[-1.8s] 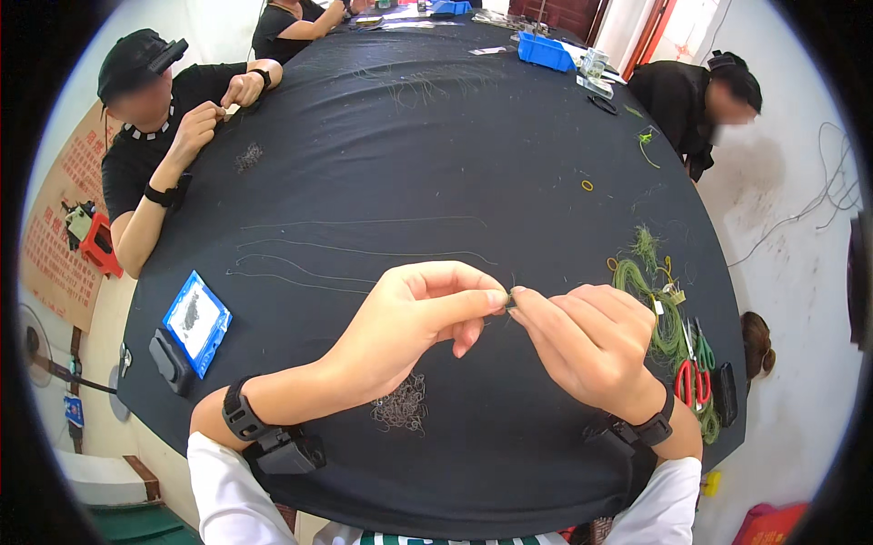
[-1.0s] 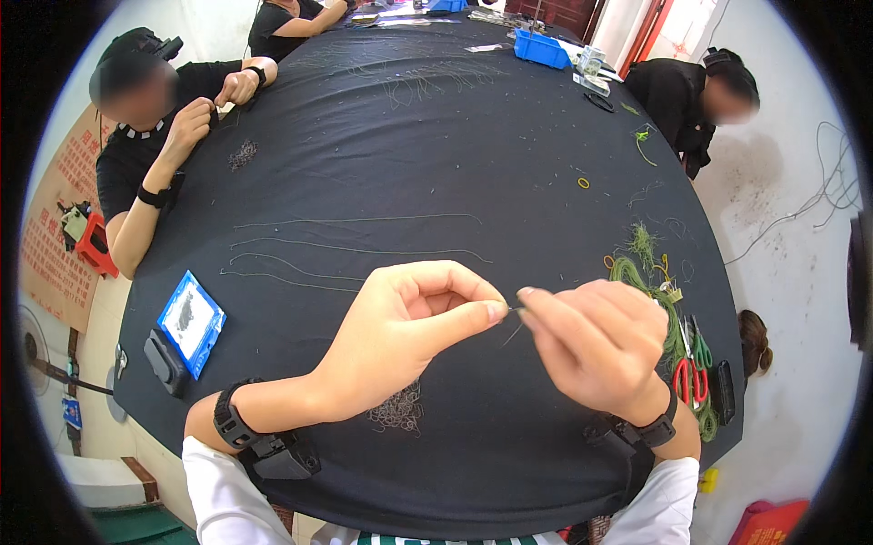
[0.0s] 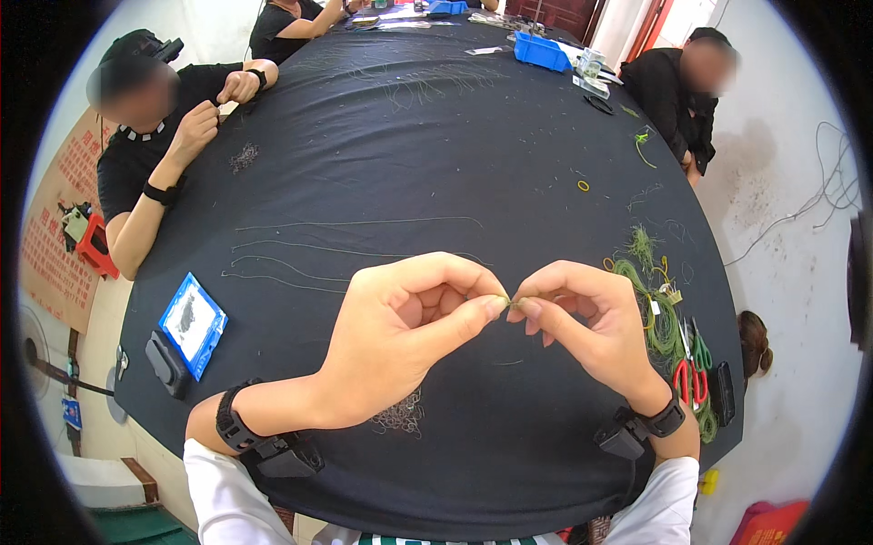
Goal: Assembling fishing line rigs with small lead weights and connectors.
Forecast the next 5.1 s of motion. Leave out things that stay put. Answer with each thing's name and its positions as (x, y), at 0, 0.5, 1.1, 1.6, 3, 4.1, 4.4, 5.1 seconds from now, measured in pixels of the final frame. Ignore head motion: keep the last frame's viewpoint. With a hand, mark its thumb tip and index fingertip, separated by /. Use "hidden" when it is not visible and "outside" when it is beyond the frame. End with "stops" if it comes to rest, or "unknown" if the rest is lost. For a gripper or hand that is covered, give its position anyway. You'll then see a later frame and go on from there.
green fishing line with hook: (511, 304) (508, 296) (508, 311) (525, 327) (523, 339) (533, 340) (534, 339) (516, 345)
left hand: (486, 309)/(495, 295) (486, 299)/(496, 289) (484, 304)/(494, 295) (484, 334)/(502, 322) (493, 350)/(511, 343) (502, 354)/(519, 346) (501, 355)/(519, 346) (484, 332)/(503, 328)
right hand: (532, 304)/(517, 302) (519, 320)/(508, 321) (516, 343)/(522, 329) (548, 334)/(550, 313) (538, 325)/(537, 313) (551, 329)/(554, 314) (547, 328)/(551, 313) (522, 373)/(520, 360)

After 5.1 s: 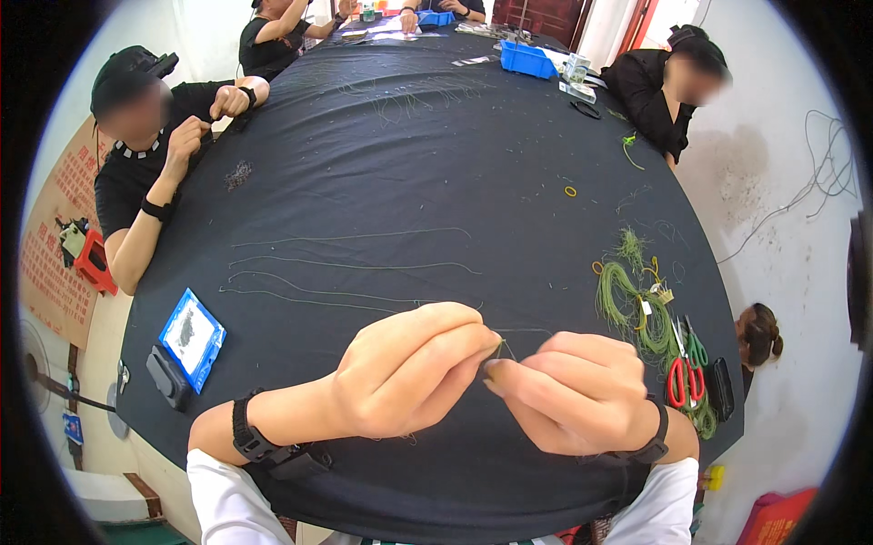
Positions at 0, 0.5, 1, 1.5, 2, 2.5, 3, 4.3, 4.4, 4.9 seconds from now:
green fishing line with hook: (501, 349) (509, 360) (503, 356) (509, 359) (513, 359) (511, 360) (513, 364) (495, 314) stops
left hand: (470, 338)/(487, 332) (484, 365)/(492, 353) (473, 349)/(485, 341) (481, 358)/(488, 345) (476, 353)/(492, 348) (483, 358)/(494, 349) (477, 355)/(495, 351) (472, 311)/(477, 301) (471, 312)/(476, 306) (472, 315)/(480, 312)
right hand: (509, 376)/(505, 363) (517, 352)/(515, 338) (511, 384)/(504, 368) unknown

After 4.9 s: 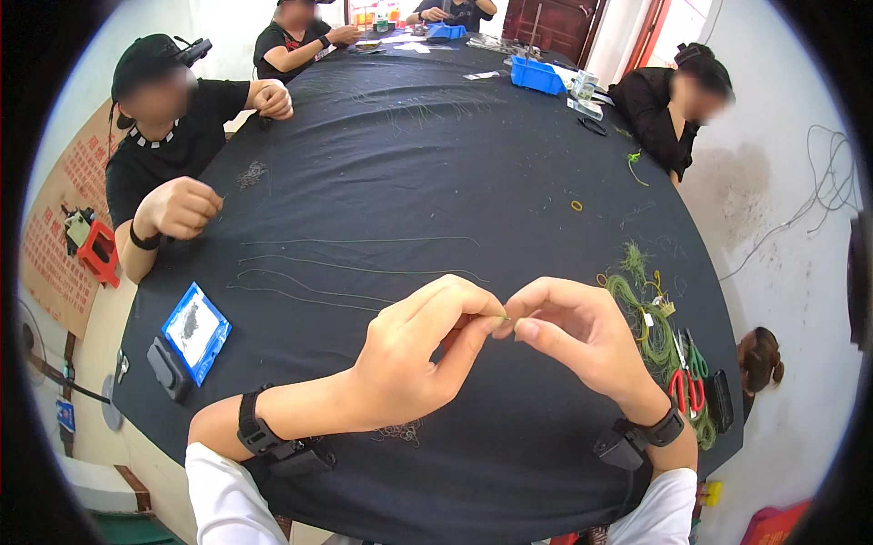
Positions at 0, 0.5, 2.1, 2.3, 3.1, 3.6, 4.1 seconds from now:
green fishing line with hook: (507, 320) (518, 305) (500, 327) (504, 324) (521, 272) (562, 233) (572, 234)
left hand: (483, 316)/(492, 312) (487, 318)/(501, 297) (486, 338)/(487, 326) (491, 328)/(494, 319) (473, 290)/(471, 283) (464, 269)/(462, 269) (463, 269)/(458, 277)
right hand: (516, 328)/(502, 318) (539, 308)/(521, 308) (515, 327)/(506, 321) (523, 321)/(512, 317) (614, 231)/(599, 244) (702, 193)/(693, 188) (719, 200)/(712, 188)

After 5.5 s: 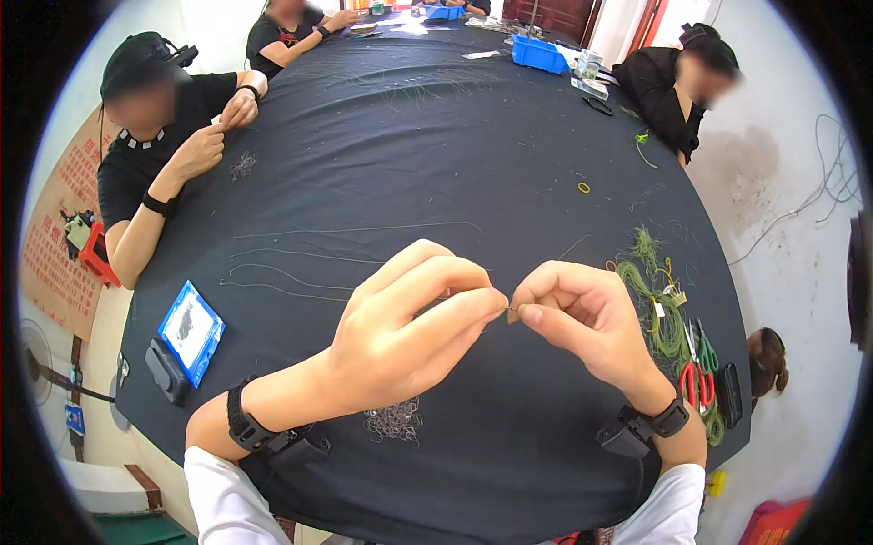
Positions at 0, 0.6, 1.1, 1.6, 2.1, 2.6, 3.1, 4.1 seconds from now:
green fishing line with hook: (510, 308) (502, 335) (503, 344) (513, 345) (495, 347) (385, 222) (351, 205) (379, 222)
left hand: (475, 308)/(494, 297) (486, 319)/(496, 310) (477, 320)/(491, 313) (482, 328)/(496, 322) (475, 310)/(487, 308) (315, 196)/(316, 193) (247, 214)/(247, 212) (283, 220)/(278, 216)
right hand: (524, 313)/(514, 310) (519, 327)/(510, 322) (523, 338)/(515, 325) (528, 325)/(522, 312) (531, 329)/(523, 318) (523, 237)/(516, 242) (489, 196)/(489, 198) (633, 271)/(625, 260)

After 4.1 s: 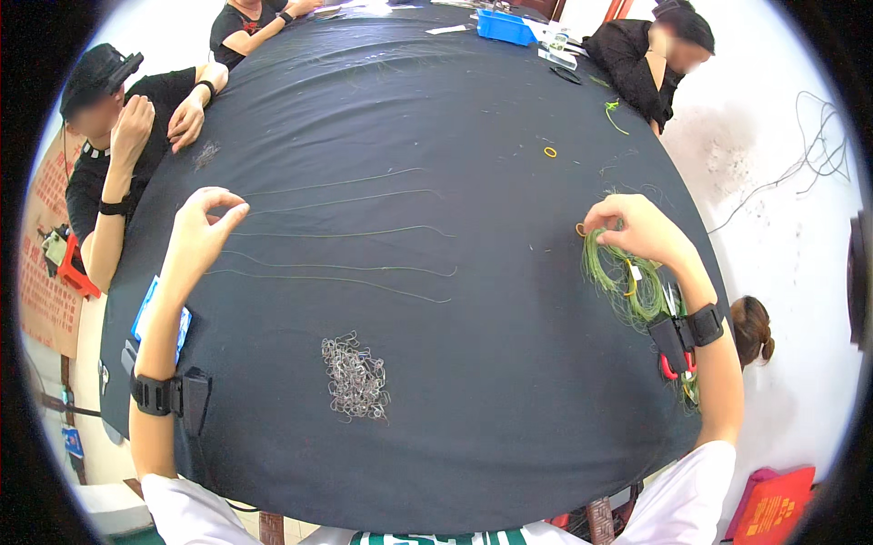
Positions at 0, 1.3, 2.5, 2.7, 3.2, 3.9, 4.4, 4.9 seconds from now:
coiled bundle of green lines: (618, 272) (545, 303) (563, 294) (597, 270) (610, 267) stops
green fishing line strand: hidden (494, 310) (497, 306) (501, 311) (459, 408) (424, 307) (451, 316) (449, 324)
left hand: (240, 209)/(235, 205) (462, 336)/(469, 292) (442, 326)/(448, 323) (416, 350)/(421, 359) (408, 411)/(412, 413) (384, 299)/(389, 302) (346, 342)/(340, 336) (349, 345)/(340, 334)
right hand: (603, 238)/(594, 227) (510, 309)/(515, 300) (588, 282)/(593, 275) (618, 258)/(622, 250) (625, 259)/(631, 245) (448, 319)/(441, 334) (455, 317)/(448, 334) (457, 328)/(449, 337)

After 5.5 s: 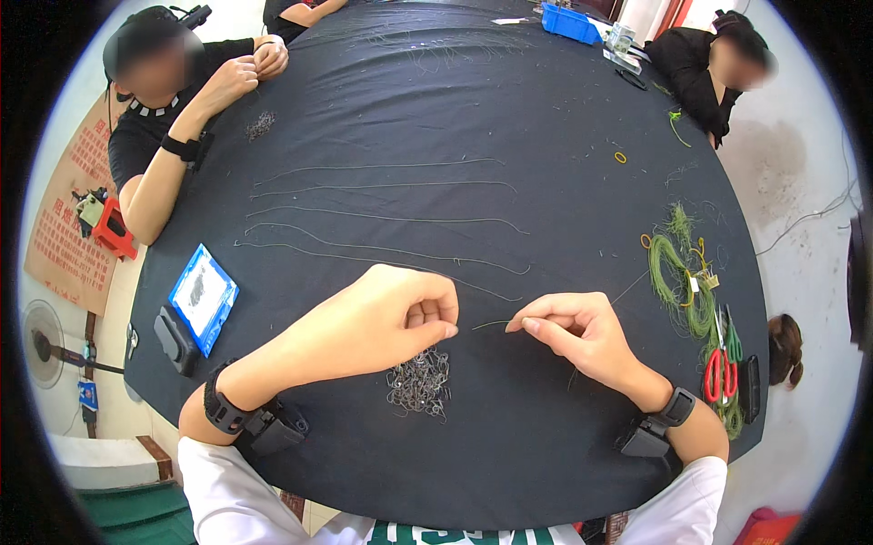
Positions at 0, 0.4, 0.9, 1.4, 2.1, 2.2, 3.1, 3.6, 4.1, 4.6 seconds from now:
small metal fishing hook: (454, 331) (452, 342) (455, 336) (502, 309) (515, 318) (518, 324) (511, 322) (514, 322) (515, 318) (514, 325)
left hand: (441, 333)/(438, 325) (446, 342)/(452, 333) (451, 334)/(453, 330) (486, 310)/(497, 308) (501, 325)/(513, 306) (506, 325)/(517, 303) (495, 323)/(501, 313) stops

